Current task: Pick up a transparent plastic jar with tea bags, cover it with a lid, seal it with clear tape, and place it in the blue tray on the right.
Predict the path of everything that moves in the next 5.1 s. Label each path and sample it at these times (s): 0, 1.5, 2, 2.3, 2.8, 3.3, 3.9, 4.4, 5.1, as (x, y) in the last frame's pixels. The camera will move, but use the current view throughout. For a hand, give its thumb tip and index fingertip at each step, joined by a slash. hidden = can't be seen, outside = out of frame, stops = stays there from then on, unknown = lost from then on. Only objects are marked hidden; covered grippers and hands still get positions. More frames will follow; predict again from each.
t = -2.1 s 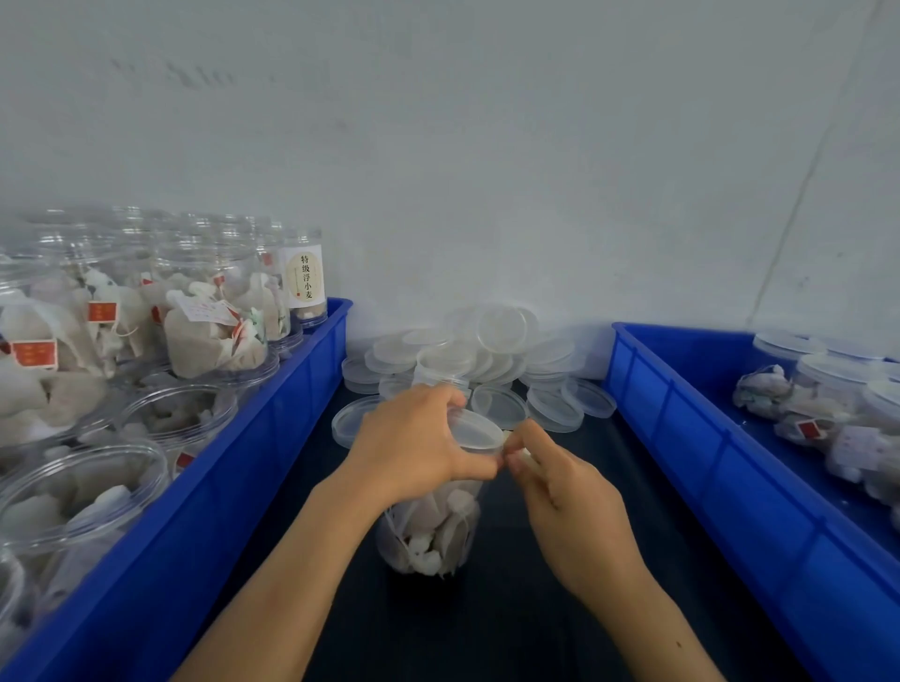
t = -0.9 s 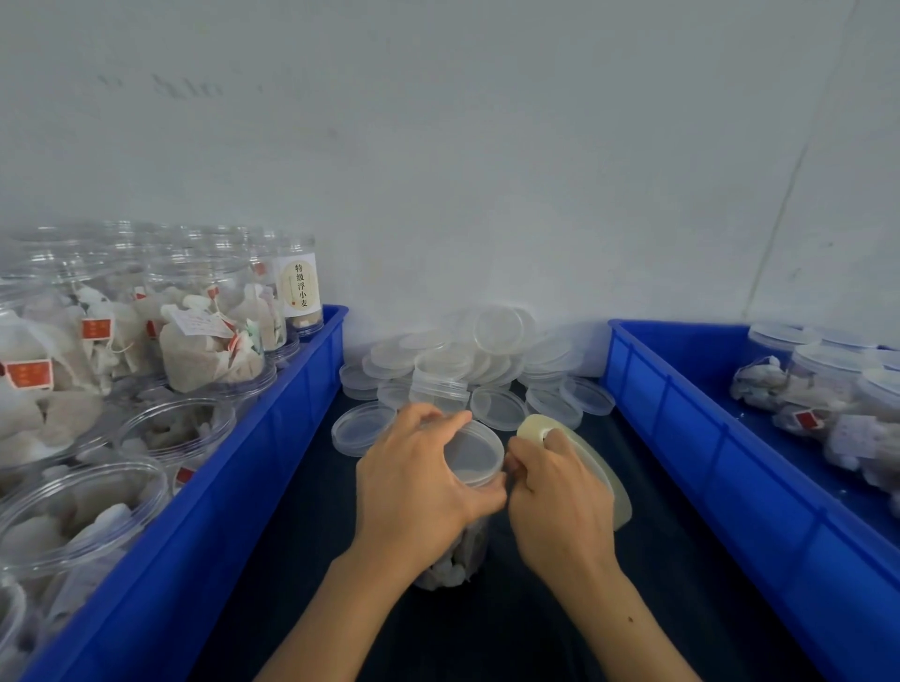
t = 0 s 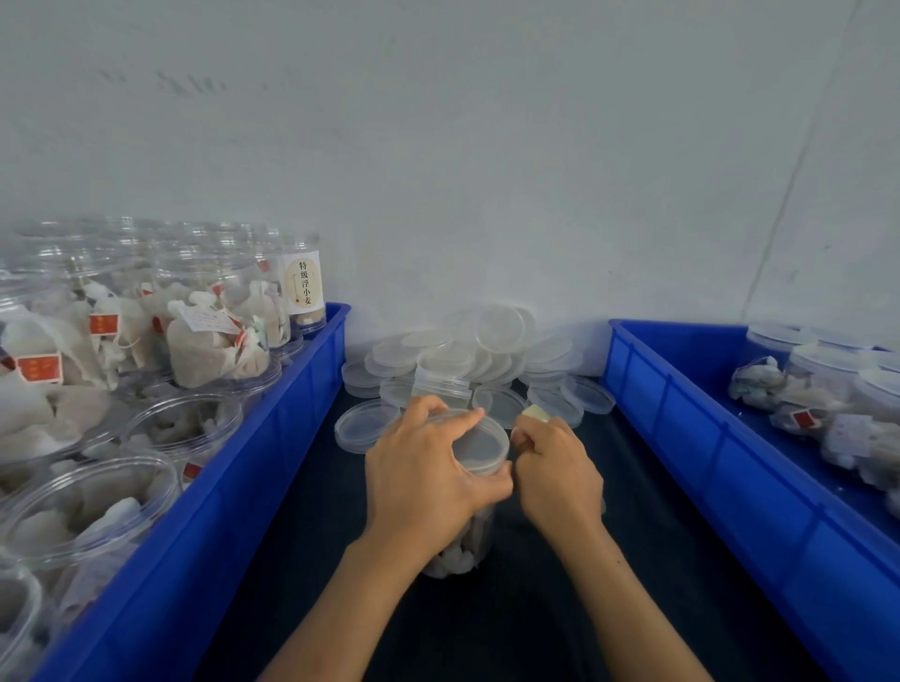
clear plastic jar of tea bags: (461, 495) (439, 490) (429, 488) (438, 496) (453, 510) (464, 502) (610, 336) (727, 289) (674, 362)
roll of clear tape: (557, 450) (541, 433) (542, 465) (539, 489) stops
left hand: (512, 467)/(482, 402) (489, 465)/(461, 398) (469, 455)/(441, 396) (471, 452)/(429, 378) (488, 479)/(415, 362) (502, 461)/(433, 358) (630, 328)/(589, 284) (739, 282)/(689, 250) (655, 334)/(651, 318)
right hand: (535, 457)/(518, 459) (524, 451)/(511, 429) (498, 464)/(505, 436) (484, 499)/(483, 450) (471, 447)/(458, 398) (491, 436)/(494, 379) (568, 351)/(618, 279) (711, 267)/(740, 242) (648, 367)/(682, 343)

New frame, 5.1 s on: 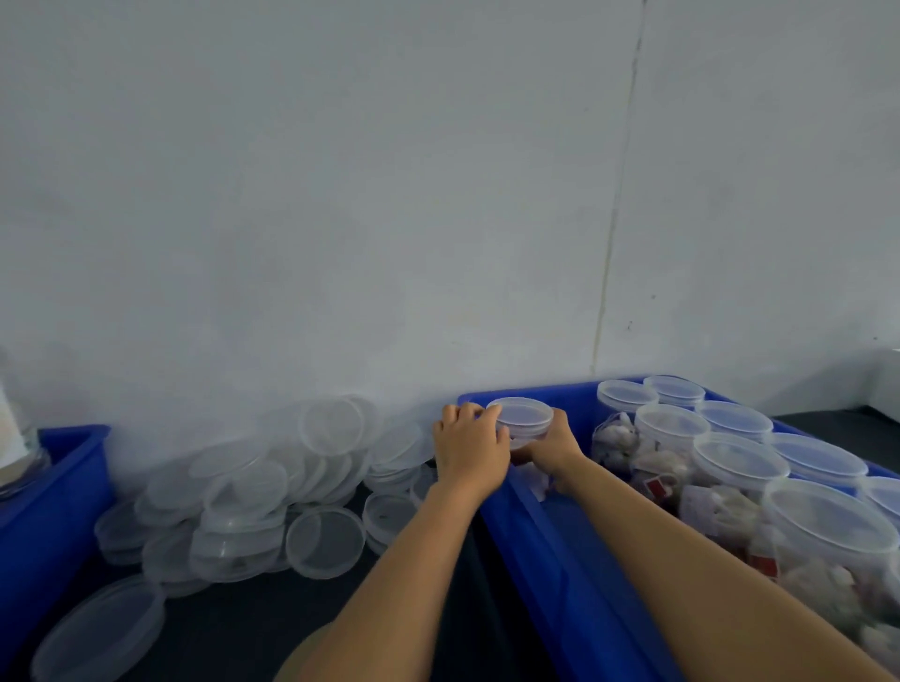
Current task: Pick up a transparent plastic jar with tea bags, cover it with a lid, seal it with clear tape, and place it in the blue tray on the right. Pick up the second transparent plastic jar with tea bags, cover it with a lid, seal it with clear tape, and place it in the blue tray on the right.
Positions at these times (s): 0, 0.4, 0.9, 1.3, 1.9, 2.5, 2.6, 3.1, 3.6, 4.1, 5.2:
clear plastic jar of tea bags: (523, 446) (514, 438) (505, 431) stops
clear plastic jar of tea bags: outside outside outside outside outside outside outside (209, 526) (256, 622) (272, 630) (238, 625)
translucent round plastic lid: (325, 543) (325, 543) (325, 543) (325, 543) (325, 543) (325, 543) (325, 543) (325, 543) (325, 543) (325, 543) (320, 512)
left hand: (498, 418)/(495, 395) (498, 427)/(486, 399) (473, 433)/(442, 408) (274, 524)/(263, 501) outside outside outside (99, 658)/outside outside outside outside
right hand: (498, 455)/(533, 417) (498, 448)/(530, 411) (530, 427)/(550, 416) (387, 458)/(393, 428) outside outside outside (45, 623)/(90, 591) outside (265, 652)/(259, 653) (328, 520)/(335, 522)

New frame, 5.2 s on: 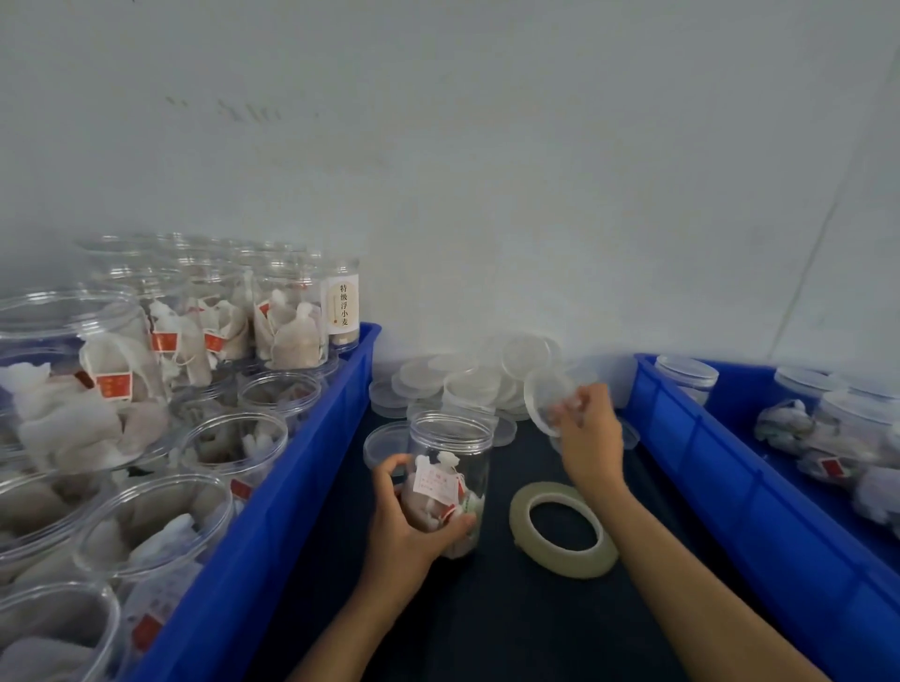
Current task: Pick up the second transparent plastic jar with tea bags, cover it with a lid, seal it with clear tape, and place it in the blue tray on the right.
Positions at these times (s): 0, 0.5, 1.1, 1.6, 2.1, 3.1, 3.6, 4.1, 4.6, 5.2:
clear plastic jar of tea bags: (446, 482) (460, 491) (479, 504) (497, 517) (505, 525) (493, 528) (493, 527) (490, 527) (489, 517) (492, 504)
translucent round plastic lid: (553, 401) (550, 526) (552, 513) (577, 493) (571, 500) (557, 518) (559, 527) (548, 518) (549, 509) (501, 468)
left hand: (475, 525)/(424, 460) (490, 532)/(437, 458) (512, 563)/(465, 464) (517, 580)/(458, 491) (495, 532)/(471, 482) (449, 474)/(487, 489) (483, 492)/(450, 447) (441, 487)/(484, 488) (445, 483)/(461, 464) (525, 569)/(475, 462)
right hand: (561, 406)/(567, 408) (575, 508)/(558, 490) (522, 516)/(569, 461) (562, 481)/(561, 443) (556, 501)/(558, 444) (533, 538)/(514, 461) (550, 492)/(535, 449) (542, 512)/(527, 448) (543, 492)/(523, 449) (508, 505)/(531, 425)

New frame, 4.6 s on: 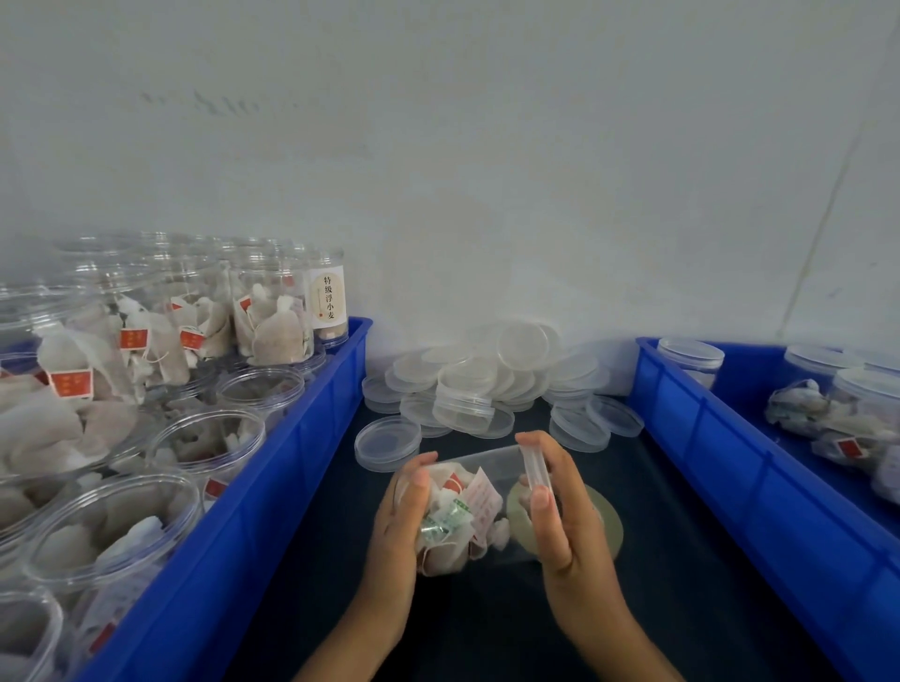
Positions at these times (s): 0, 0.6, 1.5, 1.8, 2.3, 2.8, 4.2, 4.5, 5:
roll of clear tape: (565, 523) (565, 523) (567, 508) (524, 513) (521, 525) (535, 542) (548, 521) (550, 516) (534, 533)
clear plastic jar of tea bags: (478, 510) (480, 496) (433, 477) stops
translucent round plastic lid: (539, 499) (488, 458) (432, 436) stops
left hand: (430, 476)/(450, 455) (517, 564)/(461, 452) (509, 533)/(503, 503) (513, 534)/(517, 487) (499, 532)/(504, 519) (499, 536)/(494, 539) (491, 524)/(506, 536) (487, 534)/(504, 535) (495, 534)/(493, 512)
right hand: (529, 481)/(510, 437) (493, 496)/(517, 410) (524, 509)/(537, 513) (508, 519)/(506, 505) (517, 550)/(498, 511) (497, 549)/(476, 517) (519, 539)/(528, 554) (525, 524)/(529, 552) (511, 557)/(526, 574)

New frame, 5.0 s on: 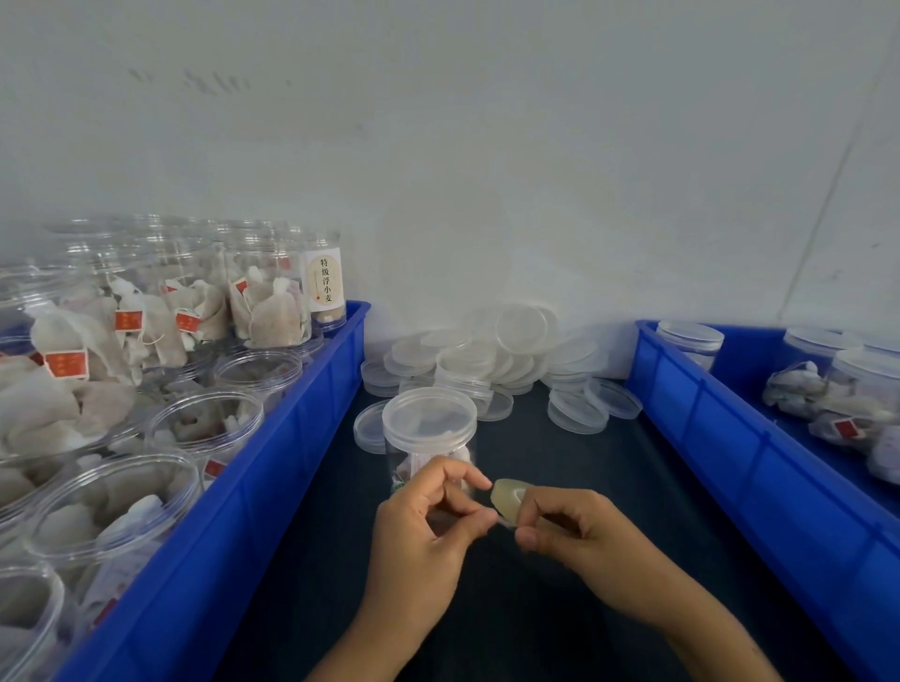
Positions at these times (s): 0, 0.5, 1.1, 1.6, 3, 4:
roll of clear tape: (532, 510) (534, 500) (546, 460) (561, 452) (566, 451) (550, 475)
clear plastic jar of tea bags: (430, 457) (430, 457) (430, 466) (460, 487) (480, 505) (443, 505)
translucent round plastic lid: (430, 418) (430, 418) (431, 417) (463, 421) (481, 435) (457, 436)
left hand: (493, 513)/(491, 491) (501, 509)/(482, 482) (469, 490)/(407, 415) (492, 500)/(435, 412) (516, 485)/(455, 410) (474, 474)/(442, 423)
right hand: (509, 534)/(523, 551) (513, 511)/(525, 529) (518, 483)/(507, 497) (548, 463)/(545, 482) (506, 465)/(516, 469) (532, 462)/(550, 492)

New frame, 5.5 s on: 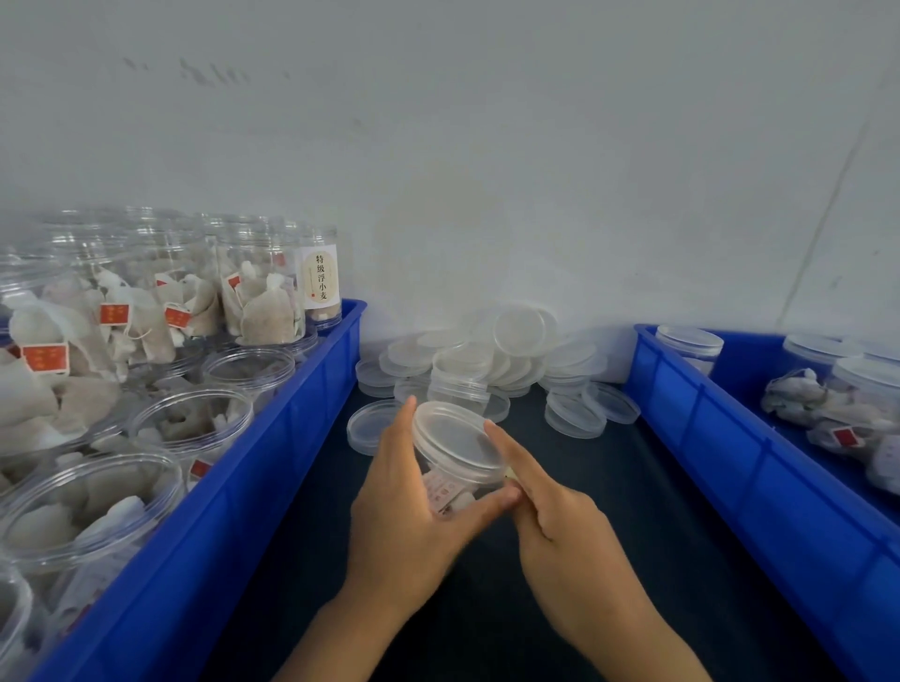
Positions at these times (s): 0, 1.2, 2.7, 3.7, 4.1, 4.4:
roll of clear tape: hidden (542, 491) (548, 479) hidden hidden (517, 491)
clear plastic jar of tea bags: (449, 485) (443, 530) (437, 532) (449, 520) (434, 521) (421, 519)
translucent round plastic lid: (460, 440) (460, 454) (455, 460) (459, 447) (443, 448) (430, 445)
left hand: (519, 496)/(440, 392) (469, 476)/(466, 438) (484, 512)/(453, 429) (405, 441)/(426, 417) (504, 483)/(427, 427) (481, 474)/(418, 428)
right hand: (500, 485)/(477, 414) (494, 483)/(478, 424) (516, 468)/(541, 512) (503, 474)/(485, 416) (487, 481)/(493, 396) (488, 485)/(499, 450)

